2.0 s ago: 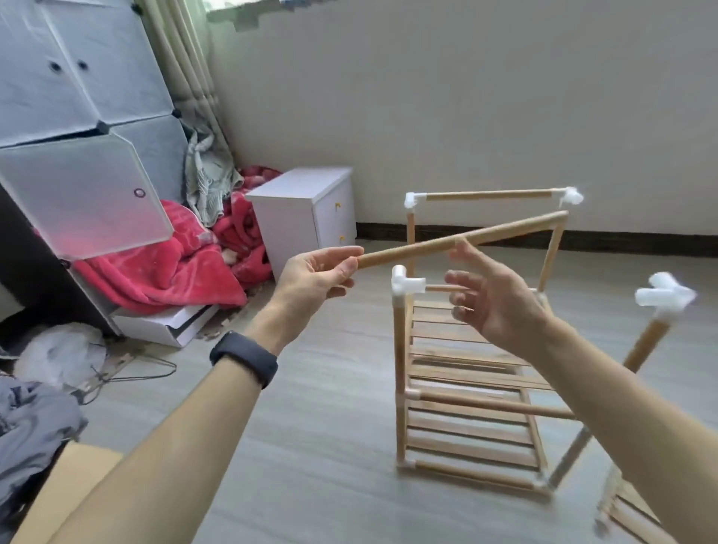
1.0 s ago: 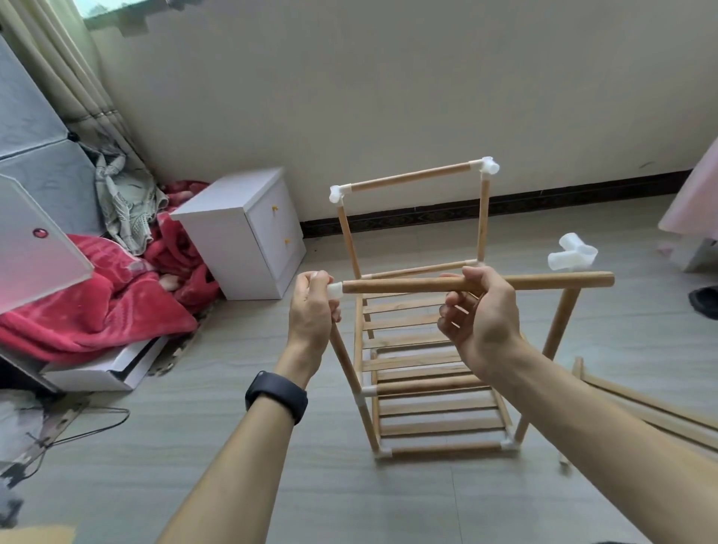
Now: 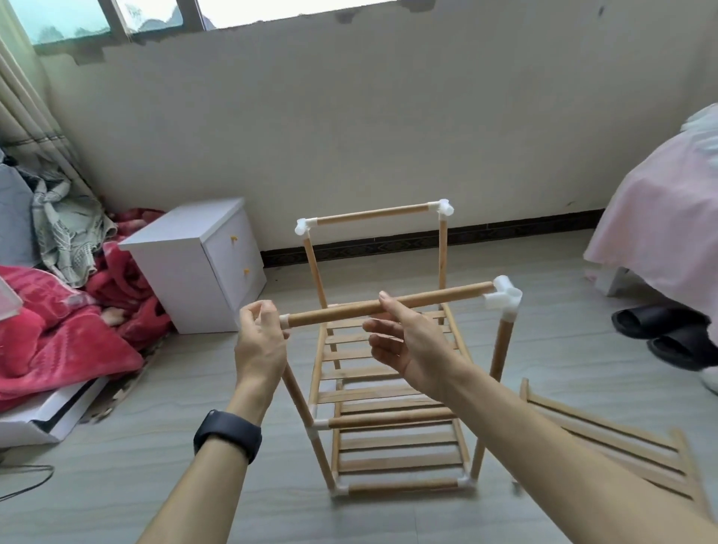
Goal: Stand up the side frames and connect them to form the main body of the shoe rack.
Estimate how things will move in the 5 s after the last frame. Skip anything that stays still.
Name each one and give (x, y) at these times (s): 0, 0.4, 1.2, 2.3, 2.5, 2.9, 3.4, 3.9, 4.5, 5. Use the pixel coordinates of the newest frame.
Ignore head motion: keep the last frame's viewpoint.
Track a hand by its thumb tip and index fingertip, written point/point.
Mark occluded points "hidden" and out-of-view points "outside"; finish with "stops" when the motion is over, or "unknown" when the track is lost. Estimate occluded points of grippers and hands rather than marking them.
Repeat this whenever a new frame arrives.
round wooden rod: (390, 304) (383, 303) (368, 318) (384, 317) (368, 318) (357, 311) (311, 319) stops
wooden shoe rack frame: (387, 387) (415, 374) (426, 384) (386, 369) (373, 377) (364, 380) (368, 386) stops
slatted wooden shelf panel: (611, 449) (611, 449) (611, 449) (611, 449) (611, 449) (611, 449) (611, 449) (569, 422) (577, 422) outside
left hand: (264, 299)/(272, 304) (441, 305)/(426, 266) (504, 303)/(480, 297) (272, 309)/(294, 308) (255, 317)/(280, 318) (238, 302)/(247, 290) (407, 409)/(407, 377) (433, 397)/(427, 375) (432, 411)/(427, 387) (535, 358)/(508, 340)
right hand: (379, 294)/(364, 316) (528, 263)/(526, 283) (514, 281)/(494, 314) (477, 289)/(484, 309) (450, 282)/(459, 302) (447, 279)/(442, 306) (525, 472)/(531, 500) (497, 460)/(522, 465) (522, 449)/(525, 451) (534, 366)/(540, 373)

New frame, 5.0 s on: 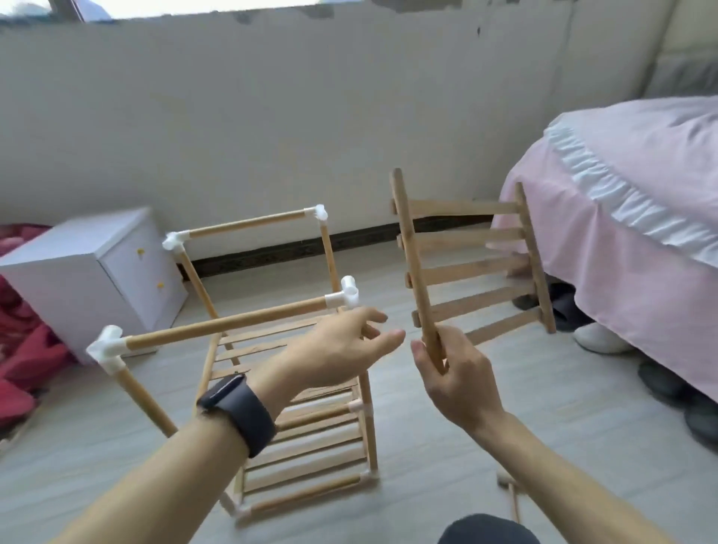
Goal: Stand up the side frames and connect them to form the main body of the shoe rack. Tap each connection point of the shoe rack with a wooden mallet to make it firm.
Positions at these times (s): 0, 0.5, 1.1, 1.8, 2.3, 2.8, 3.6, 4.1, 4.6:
wooden shoe rack frame: (297, 398) (297, 398) (297, 398) (297, 398) (297, 398) (277, 386) stops
slatted wooden shelf panel: (473, 267) (338, 78) (181, 156) (193, 171) (200, 224) (204, 261) (208, 272) (217, 269) (216, 270)
left hand: (406, 332)/(392, 321) (221, 192)/(243, 196) (15, 177)/(56, 186) (97, 277)/(126, 289) (118, 311)/(143, 320) (113, 321)/(142, 335) (111, 322)/(134, 352) (112, 323)/(139, 324) (119, 320)/(139, 317)
right hand: (415, 340)/(423, 346) (266, 307)/(279, 270) (345, 199)/(370, 201) (332, 210)/(336, 229) (333, 233)/(334, 249) (334, 258)/(336, 272) (345, 261)/(339, 278) (346, 270)/(334, 278) (345, 264)/(334, 275)

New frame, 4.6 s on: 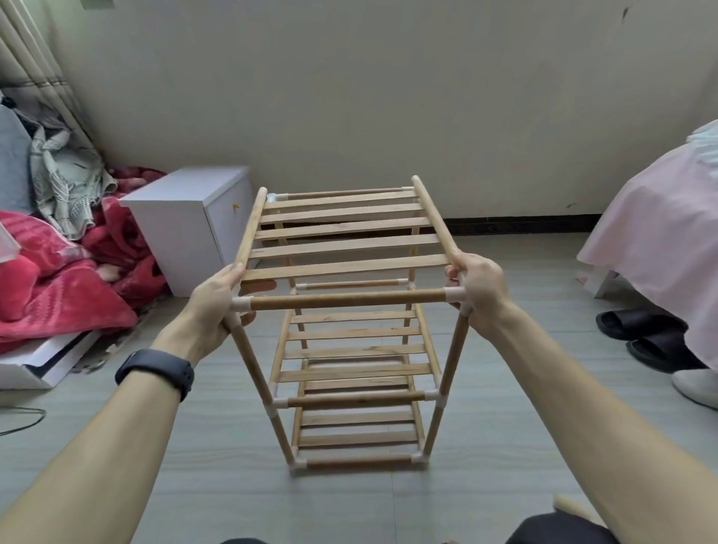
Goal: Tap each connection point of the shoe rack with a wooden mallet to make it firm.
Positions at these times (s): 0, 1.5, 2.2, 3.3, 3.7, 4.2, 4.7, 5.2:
wooden shoe rack frame: (353, 353) (353, 380) (329, 384) (339, 371) (335, 375) (387, 368) (415, 342) (410, 347)
slatted wooden shelf panel: (346, 232) (350, 245) (333, 263) (321, 254) (325, 255) (368, 241) (378, 232) (392, 239)
left hand: (240, 263)/(252, 264) (350, 324)/(327, 316) (325, 331)/(318, 330) (289, 321)/(281, 317) (294, 320)/(269, 321) (480, 320)/(473, 265) (503, 259)/(483, 249) (508, 270)/(476, 277)
right hand: (453, 249)/(440, 259) (342, 290)/(340, 301) (332, 302)/(331, 312) (382, 275)/(383, 283) (373, 302)/(366, 319) (508, 260)/(500, 281) (501, 243)/(472, 267) (508, 247)/(493, 284)

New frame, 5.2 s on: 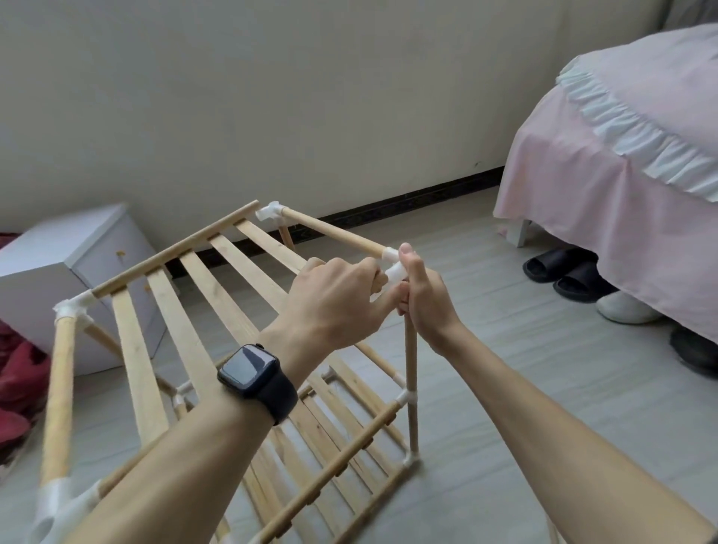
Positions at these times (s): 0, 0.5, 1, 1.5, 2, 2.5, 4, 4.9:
wooden shoe rack frame: (303, 415) (296, 438) (236, 465) (200, 489) (161, 472) (91, 490) (174, 443) (187, 452)
slatted wooden shelf panel: (219, 301) (210, 305) (126, 336) (37, 366) (37, 366) (37, 366) (124, 321) (139, 319)
left hand: (403, 277)/(372, 293) (372, 292)/(370, 291) (290, 315)/(286, 325) (229, 385)/(193, 347) (117, 403)/(141, 365) (189, 387)/(196, 397) (136, 417)/(91, 339) (52, 437)/(41, 402)
right hand: (401, 245)/(396, 291) (387, 263)/(365, 305) (332, 334)/(315, 379) (211, 391)/(225, 406) (289, 285)/(287, 315) (183, 347)/(180, 399) (264, 305)/(259, 326) (192, 318)/(253, 330)

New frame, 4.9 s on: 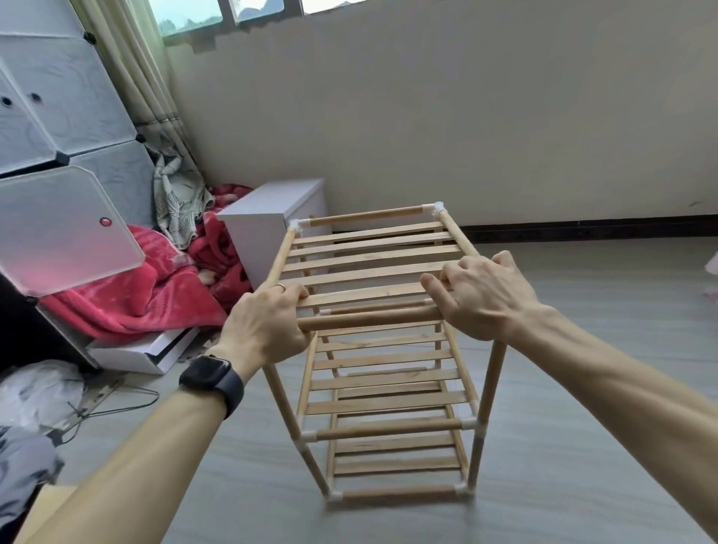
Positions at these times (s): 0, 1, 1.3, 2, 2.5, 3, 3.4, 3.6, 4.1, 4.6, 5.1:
wooden shoe rack frame: (385, 368) (383, 360) (379, 361) (403, 361) (423, 370) (431, 351) (441, 345) (442, 347) (441, 347) (440, 342) (447, 337)
left hand: (309, 321)/(303, 297) (315, 311)/(304, 291) (304, 317)/(299, 291) (430, 295)/(424, 290) (312, 300)/(317, 288) (385, 307)/(402, 249) (397, 309)/(404, 267) (385, 302)/(379, 271) (384, 295)/(373, 281) (373, 292)/(374, 267) (377, 301)/(373, 257)
right hand: (425, 270)/(450, 297) (432, 265)/(453, 290) (416, 276)/(432, 302) (486, 231)/(488, 245) (462, 301)/(452, 295) (441, 351)/(474, 275) (516, 298)/(517, 270) (517, 303)/(509, 269) (512, 291)/(510, 269) (513, 290)/(503, 262) (513, 281)/(517, 235)

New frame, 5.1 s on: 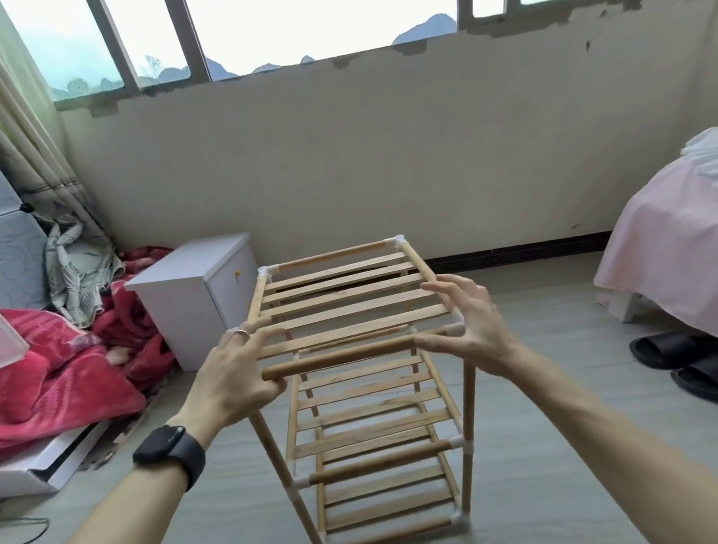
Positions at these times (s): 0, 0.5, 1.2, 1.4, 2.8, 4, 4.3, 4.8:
wooden shoe rack frame: (372, 398) (368, 399) (358, 396) stops
small wooden mallet: hidden hidden outside outside (414, 348) (485, 330) (481, 400) (458, 319)
left hand: (291, 375)/(284, 326) (260, 344)/(252, 336) (412, 456)/(428, 409) (447, 460)/(427, 404) (370, 333)/(365, 315) (374, 335)/(366, 326) stops
right hand: (418, 338)/(419, 288) (447, 299)/(436, 314) (521, 412)/(514, 427) outside (438, 253)/(447, 273) (494, 347)/(479, 342) (532, 371)/(497, 338) (556, 286)/(534, 313)

